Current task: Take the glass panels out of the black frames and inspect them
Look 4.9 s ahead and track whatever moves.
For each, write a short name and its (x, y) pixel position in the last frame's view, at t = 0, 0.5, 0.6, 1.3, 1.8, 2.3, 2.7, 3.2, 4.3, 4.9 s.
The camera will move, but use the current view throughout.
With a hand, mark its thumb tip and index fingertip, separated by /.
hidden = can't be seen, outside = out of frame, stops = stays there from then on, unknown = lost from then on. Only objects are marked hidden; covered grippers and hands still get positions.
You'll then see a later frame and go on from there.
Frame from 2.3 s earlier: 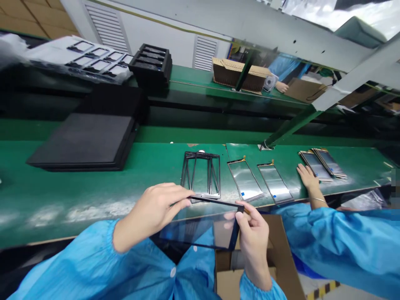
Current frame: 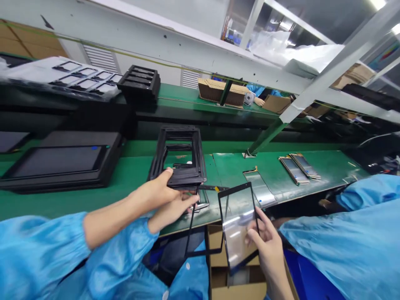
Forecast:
black-bordered glass panel: (239, 227) (234, 263) (236, 270) (221, 260) (215, 256) (208, 249) (205, 245) (191, 256) (178, 232) (177, 234)
thin black frame: hidden (214, 247) (217, 248) (215, 259) (211, 255) (207, 247) (205, 245) (191, 255) (178, 232) (177, 234)
right hand: (250, 226)/(256, 207) (245, 257)/(247, 233) (246, 262)/(249, 237) (233, 260)/(240, 235) (227, 256)/(235, 231) (222, 251)/(231, 227) (218, 246)/(228, 223) (222, 219)/(221, 204) (220, 210)/(211, 220) (213, 217)/(211, 211)

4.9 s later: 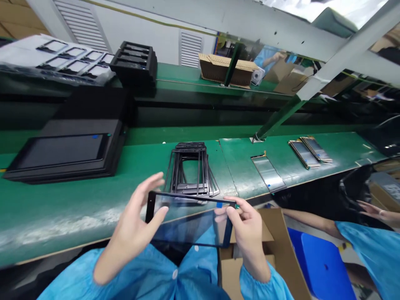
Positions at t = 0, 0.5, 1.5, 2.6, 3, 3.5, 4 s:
black-bordered glass panel: (190, 220) (185, 230) (191, 232) (180, 233) (71, 114) (80, 119) (80, 119)
thin black frame: (190, 220) (185, 230) (191, 232) (180, 233) (72, 116) (80, 120) (80, 120)
black-bordered glass panel: (267, 172) (267, 172) (267, 172) (267, 172) (267, 172) (267, 172) (244, 191)
left hand: (169, 202)/(166, 180) (193, 210)/(204, 203) (194, 224)/(204, 199) (184, 205)/(194, 187) (36, 116)/(20, 102) (134, 131)/(134, 133) (171, 157)/(172, 149)
right hand: (226, 203)/(223, 197) (216, 209)/(212, 200) (206, 207)/(201, 207) (213, 210)/(209, 192) (236, 190)/(232, 184) (252, 172)/(255, 172) (256, 207)/(252, 198)

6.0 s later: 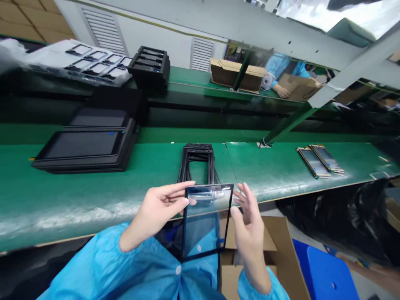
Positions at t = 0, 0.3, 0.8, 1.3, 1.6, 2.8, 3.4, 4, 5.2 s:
black-bordered glass panel: (207, 221) (207, 232) (205, 237) (201, 219) (201, 218) (200, 232) (200, 224) (200, 226) (107, 96)
thin black frame: (206, 221) (204, 232) (203, 236) (199, 219) (198, 219) (198, 232) (199, 224) (200, 226) (108, 98)
left hand: (192, 198)/(194, 182) (189, 205)/(192, 189) (199, 216)/(208, 197) (184, 199)/(178, 185) (181, 199)/(175, 185) (202, 202)/(204, 199) (198, 211)/(204, 197) (199, 206)/(207, 195) (124, 84)/(122, 81)
right hand: (232, 205)/(239, 186) (233, 198)/(228, 192) (221, 205)/(213, 208) (245, 201)/(235, 212) (248, 204)/(235, 202) (236, 197)/(222, 208) (237, 199)/(227, 196) (231, 209)/(229, 205) (207, 201)/(208, 187)

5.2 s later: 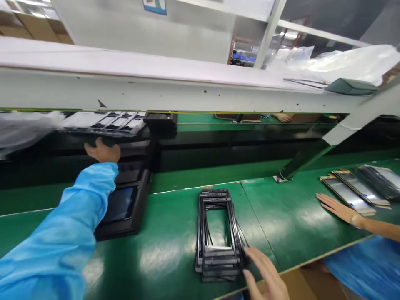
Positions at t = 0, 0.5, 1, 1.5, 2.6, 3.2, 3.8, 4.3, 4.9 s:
stack of black frames: (218, 232) (224, 231) (240, 237) (238, 229) (220, 251) (238, 230) (235, 225) (238, 227) (237, 232)
thin black frame: hidden hidden hidden hidden hidden (151, 271) (189, 237) (228, 222) (232, 227)
left hand: (147, 143)/(145, 139) (221, 206)/(221, 190) (219, 212)/(214, 204) (219, 219)/(205, 197) outside/(159, 281) (155, 266)/(163, 238) (188, 217)/(189, 214) (219, 206)/(217, 203) (229, 226)/(221, 229)
right hand: (239, 274)/(237, 252) (230, 265)/(222, 240) (249, 255)/(269, 240) (256, 242)/(272, 220) (239, 262)/(249, 247) (257, 229)/(258, 226) (257, 221)/(256, 220) (256, 224)/(257, 222) (259, 230)/(259, 217)

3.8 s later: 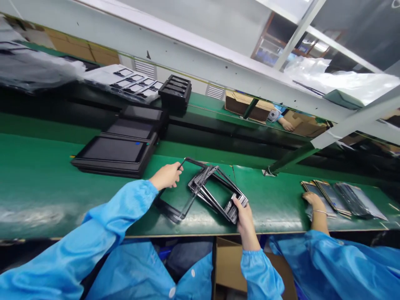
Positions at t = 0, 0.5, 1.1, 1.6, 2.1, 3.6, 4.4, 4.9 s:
stack of black frames: (218, 194) (220, 195) (218, 193) (220, 192) (216, 195) (167, 177) stops
thin black frame: (181, 189) (214, 184) (216, 192) hidden hidden hidden hidden hidden
thin black frame: hidden hidden hidden hidden (222, 181) (218, 179) (215, 177) (200, 181)
left hand: (183, 175)/(184, 173) (210, 171)/(209, 169) (214, 189)/(207, 191) (202, 189)/(191, 162) (201, 193)/(201, 170) (179, 158)/(178, 156) (176, 159)/(176, 155) (179, 157)/(179, 152)
right hand: (237, 196)/(236, 196) (235, 197)/(237, 197) (237, 199)/(239, 193) (233, 202)/(249, 192) (223, 214)/(237, 198) (216, 196)/(212, 189) (220, 193)/(211, 184) (206, 196)/(214, 187)

